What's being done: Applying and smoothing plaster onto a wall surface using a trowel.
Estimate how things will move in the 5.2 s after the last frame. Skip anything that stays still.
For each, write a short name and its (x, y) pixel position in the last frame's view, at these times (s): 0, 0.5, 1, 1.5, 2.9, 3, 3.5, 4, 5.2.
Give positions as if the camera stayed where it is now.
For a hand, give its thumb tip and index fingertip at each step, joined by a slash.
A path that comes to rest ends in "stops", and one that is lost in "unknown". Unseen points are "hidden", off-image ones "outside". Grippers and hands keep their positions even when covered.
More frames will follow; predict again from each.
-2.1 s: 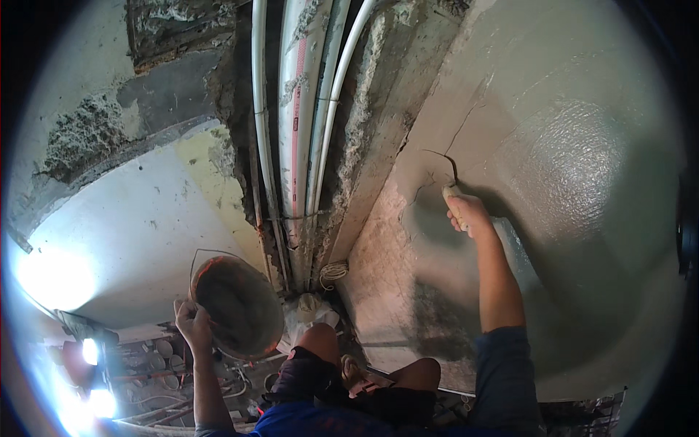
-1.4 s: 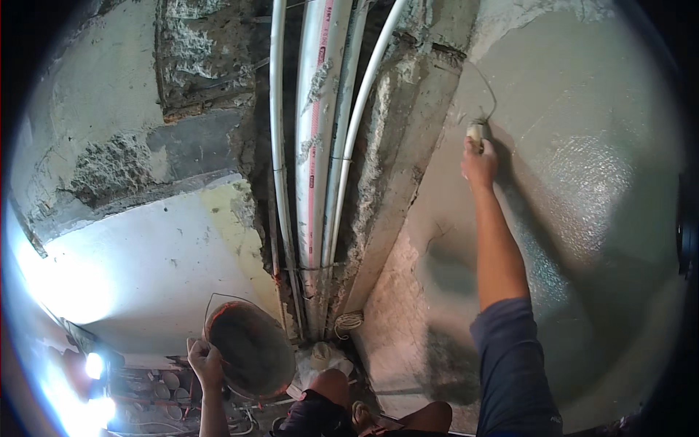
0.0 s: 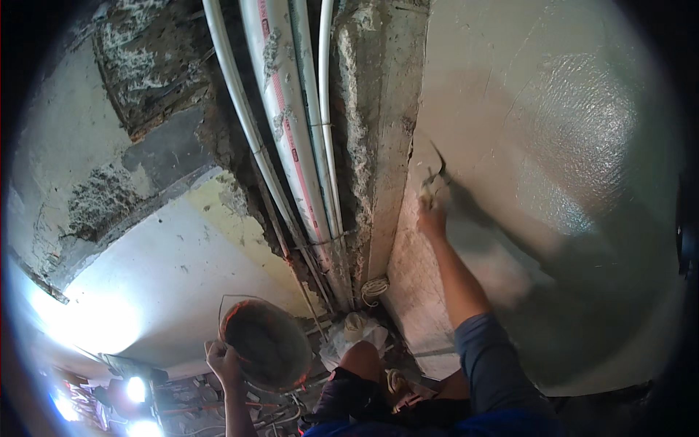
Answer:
plaster bucket with wire handle: (265, 344) (266, 345) (283, 332) (258, 360) (285, 328) (300, 318) (363, 313) (393, 329) (374, 273)
trowel with wooden handle: (434, 177) (437, 223) (514, 192) (441, 215) (454, 289) (407, 304) (396, 344) (440, 314) (453, 276)
left hand: (230, 350)/(229, 355) (233, 350)/(231, 354) (246, 333)/(243, 340) (223, 364)/(222, 371) (248, 324)/(248, 329) (261, 312)/(260, 317) (321, 296)/(318, 295) (379, 303)/(373, 298) (340, 249)/(338, 250)
right hand: (418, 198)/(427, 194) (435, 243)/(445, 236) (487, 238)/(504, 223) (441, 236)/(449, 226) (473, 327)/(480, 306) (444, 342)/(446, 322) (434, 358)/(415, 341) (472, 325)/(466, 307) (462, 326)/(465, 306)

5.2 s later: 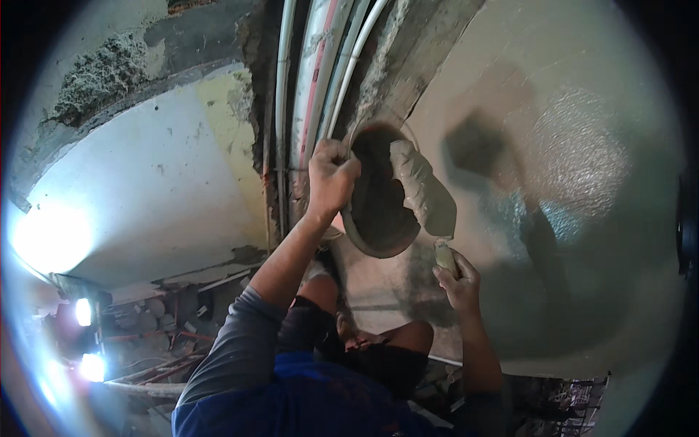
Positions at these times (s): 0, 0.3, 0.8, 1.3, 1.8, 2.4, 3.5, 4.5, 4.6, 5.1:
plaster bucket with wire handle: (378, 194) (381, 166) (348, 185) (270, 230) (249, 225) (235, 243) (231, 237) (328, 244) (346, 241) (383, 269)
trowel with wooden handle: (438, 222) (493, 148) outside outside hidden outside hidden (342, 255) (340, 263) (412, 275)
left hand: (353, 165)/(350, 165) (346, 145)/(344, 148) (307, 178)/(305, 183) (235, 232)/(232, 237) (210, 234)/(205, 242) (199, 253)/(193, 260) (194, 244)/(191, 252) (293, 225)/(289, 230) (307, 219)/(303, 223) (359, 237)/(355, 238)
right hand: (438, 269)/(442, 252) (492, 209)/(499, 193) (586, 9)/(580, 10) outside/(573, 5) unknown

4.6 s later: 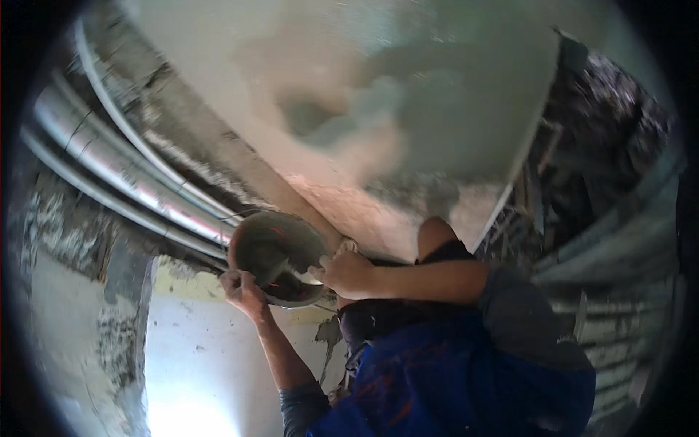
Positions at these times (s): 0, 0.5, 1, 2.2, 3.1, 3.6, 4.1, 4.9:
plaster bucket with wire handle: (278, 257) (305, 242) (298, 239) (316, 230) (280, 218) (284, 251) (261, 320) (265, 343)
trowel with wooden handle: (289, 270) (319, 223) (316, 221) (348, 204) (322, 232) (339, 131) (362, 178) (344, 125)
left hand: (247, 274)/(247, 278) (268, 248)/(268, 251) (266, 245)/(265, 248) (295, 224)/(291, 224) (257, 230)/(257, 231) (264, 269)/(265, 270) (245, 339)/(248, 341) (250, 367)/(254, 370)
right hand: (331, 280)/(323, 271) (372, 236)/(354, 222) (365, 229)/(340, 218) (366, 207)/(357, 196) (354, 230)/(344, 223) (367, 148)/(358, 134) (383, 190)/(374, 177) (359, 163)/(353, 142)

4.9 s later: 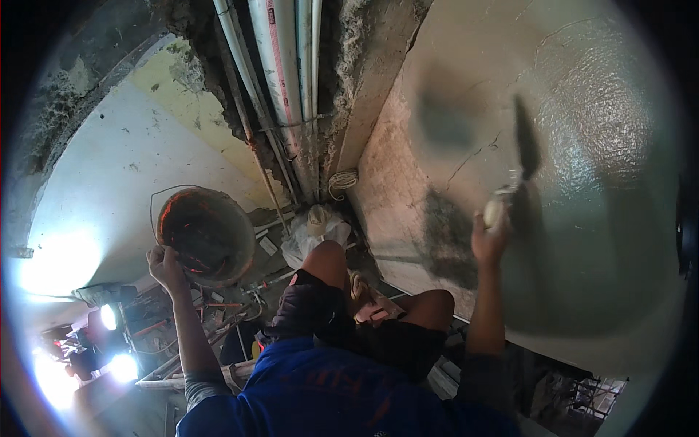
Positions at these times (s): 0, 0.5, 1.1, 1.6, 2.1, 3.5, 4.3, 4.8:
plaster bucket with wire handle: (206, 236) (188, 257) (171, 273) (186, 260) (200, 251) (199, 250) (251, 219) (378, 221)
trowel with wooden handle: (517, 173) (442, 126) (418, 106) (420, 142) (425, 116) (462, 208) (414, 229) (382, 252)
left hand: (170, 250)/(172, 257) (155, 275)/(157, 280) (151, 279)/(152, 284) (153, 278)/(153, 279) (173, 261)/(172, 262) (167, 265)/(167, 271) (209, 221)/(206, 225) (328, 204)/(320, 205)
right hand: (481, 210)/(501, 192) (438, 159)/(449, 143) (427, 139)/(437, 134) (408, 173)/(419, 158) (427, 132)/(433, 129) (456, 224)/(465, 215) (422, 287)/(434, 260) (402, 285)/(401, 267)

